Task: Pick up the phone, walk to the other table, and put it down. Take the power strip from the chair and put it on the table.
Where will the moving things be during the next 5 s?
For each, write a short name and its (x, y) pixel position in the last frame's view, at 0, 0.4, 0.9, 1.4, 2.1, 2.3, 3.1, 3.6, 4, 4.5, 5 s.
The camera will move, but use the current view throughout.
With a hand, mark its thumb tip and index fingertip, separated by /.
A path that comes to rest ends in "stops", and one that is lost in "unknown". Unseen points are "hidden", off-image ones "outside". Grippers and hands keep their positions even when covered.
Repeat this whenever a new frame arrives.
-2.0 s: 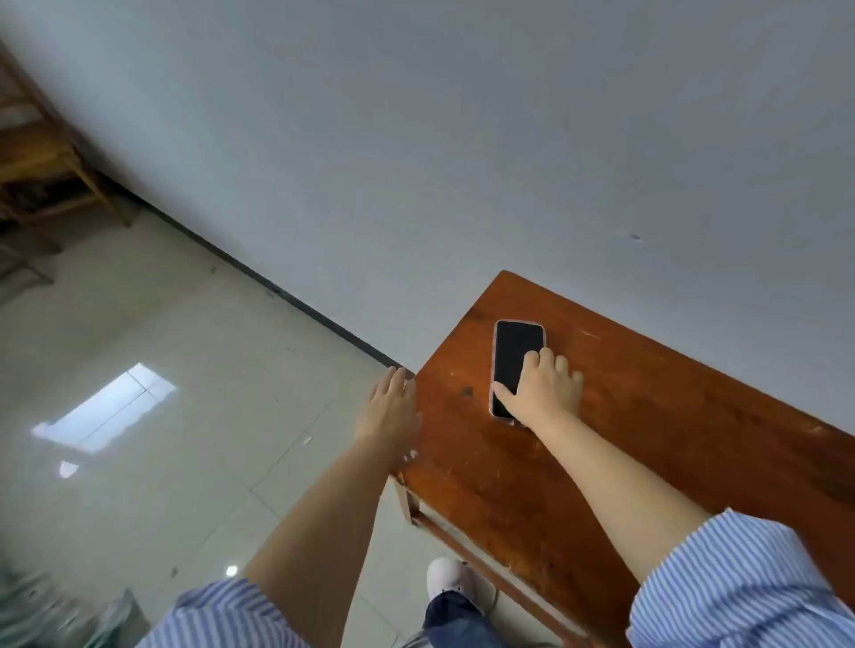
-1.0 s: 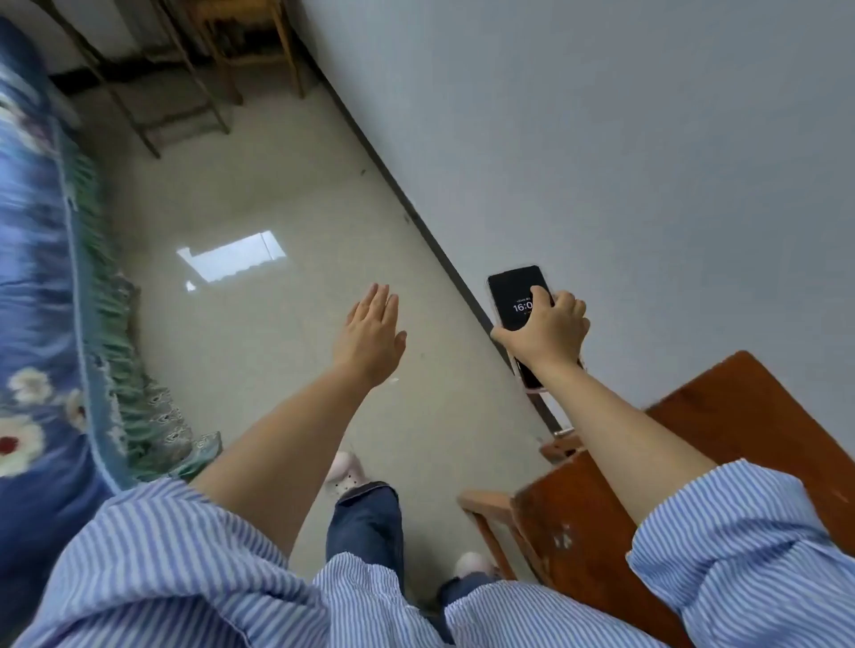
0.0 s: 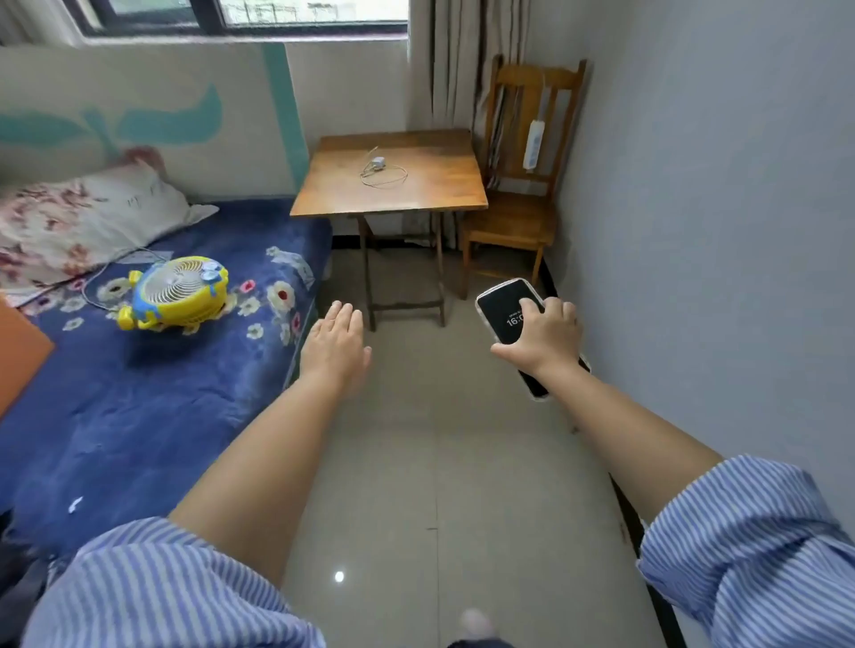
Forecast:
black smartphone in clear case: (526, 337) (448, 197) (392, 145) (346, 148) (328, 188) stops
left hand: (365, 342)/(353, 302) (334, 206)/(324, 185) (320, 156)/(313, 146) (298, 158)/(291, 150) (312, 205)/(304, 201) (313, 207)/(304, 201) (399, 127)/(396, 122) (495, 82)/(492, 74) (519, 61)/(520, 51) (528, 64)/(527, 62) (541, 71)/(538, 79)
right hand: (494, 346)/(525, 315) (427, 203)/(449, 183) (376, 149)/(391, 136) (333, 153)/(342, 143) (319, 193)/(324, 180) (319, 194)/(323, 180) (430, 126)/(433, 121) (531, 78)/(536, 69) (558, 50)/(562, 42) (557, 54)/(559, 49) (557, 76)/(554, 73)

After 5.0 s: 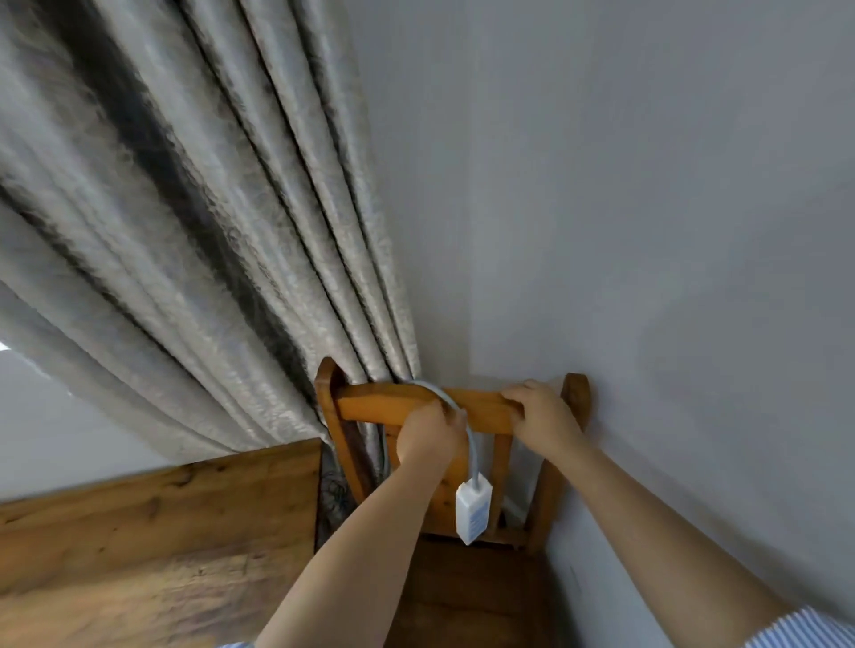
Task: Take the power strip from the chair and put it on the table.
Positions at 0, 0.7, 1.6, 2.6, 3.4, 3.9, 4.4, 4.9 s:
white power strip: (473, 509) (413, 540) (316, 497) outside outside outside (153, 609) (156, 598)
left hand: (462, 407)/(456, 431) (368, 397)/(375, 425) (289, 360)/(301, 381) outside outside outside (137, 626)/(157, 578) outside/(95, 607)
right hand: (511, 411)/(500, 390) (479, 410)/(485, 403) (431, 400)/(413, 390) outside outside outside (243, 576)/(251, 573) (233, 595)/(247, 562)

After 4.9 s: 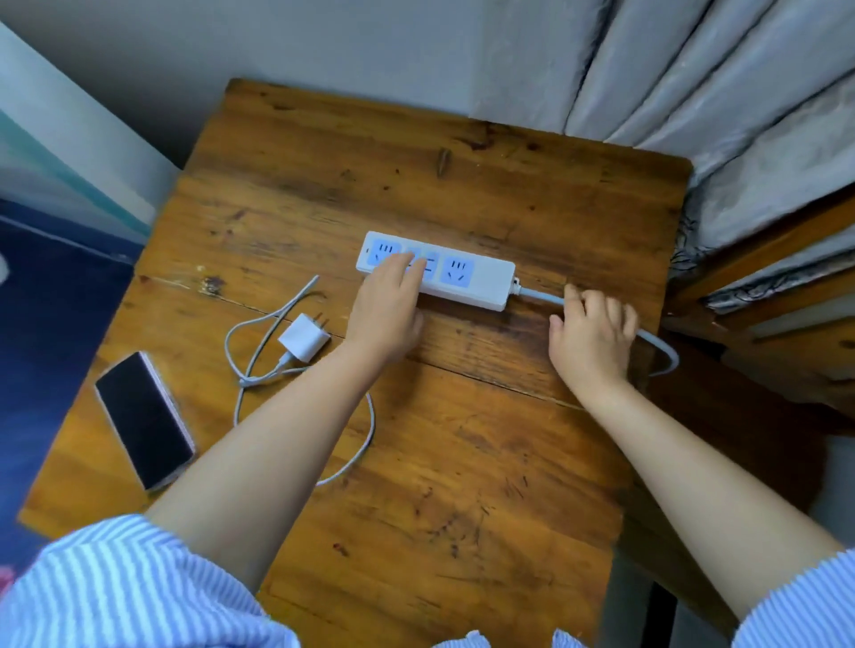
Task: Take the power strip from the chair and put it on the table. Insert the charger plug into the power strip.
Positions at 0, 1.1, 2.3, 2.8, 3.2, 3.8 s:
white charger plug: (303, 338) (398, 375) (434, 250) (423, 258) stops
white charging cable: (263, 375) (312, 377) (284, 323) stops
left hand: (405, 307)/(412, 256) (264, 384)/(272, 374) (345, 345)/(316, 311) stops
right hand: (557, 318)/(575, 287) (391, 378)/(382, 344) (438, 251)/(447, 223) (420, 265)/(430, 232) (414, 262)/(426, 225) (418, 270)/(428, 238)

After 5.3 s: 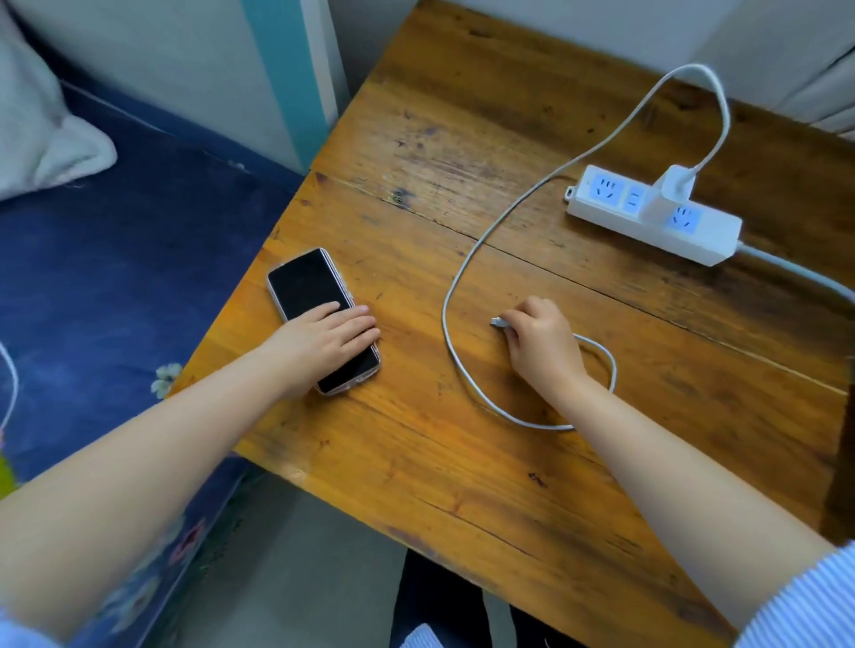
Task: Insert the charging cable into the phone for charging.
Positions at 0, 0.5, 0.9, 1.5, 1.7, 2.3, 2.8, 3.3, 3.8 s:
black smartphone in clear case: (323, 321) (394, 319) (483, 346) (500, 362) (506, 367) (535, 384) (527, 372) (473, 350) (470, 298)
white charging cable: (468, 261) (489, 239) (500, 228) (510, 224) (511, 226) (517, 225) (511, 228) (496, 221) (492, 201)
left hand: (315, 363)/(382, 321) (406, 365)/(429, 273) (491, 402)/(512, 293) (512, 418)/(534, 304) (521, 421)/(543, 307) (553, 435)/(574, 318) (550, 423)/(573, 311) (496, 397)/(525, 302) (493, 345)/(519, 263)
right hand: (515, 320)/(506, 319) (563, 321)/(548, 310) (579, 358)/(574, 350) (591, 382)/(586, 380) (597, 385)/(594, 384) (622, 400)/(621, 397) (626, 387)/(629, 379) (612, 372)/(598, 367) (616, 325)/(611, 315)

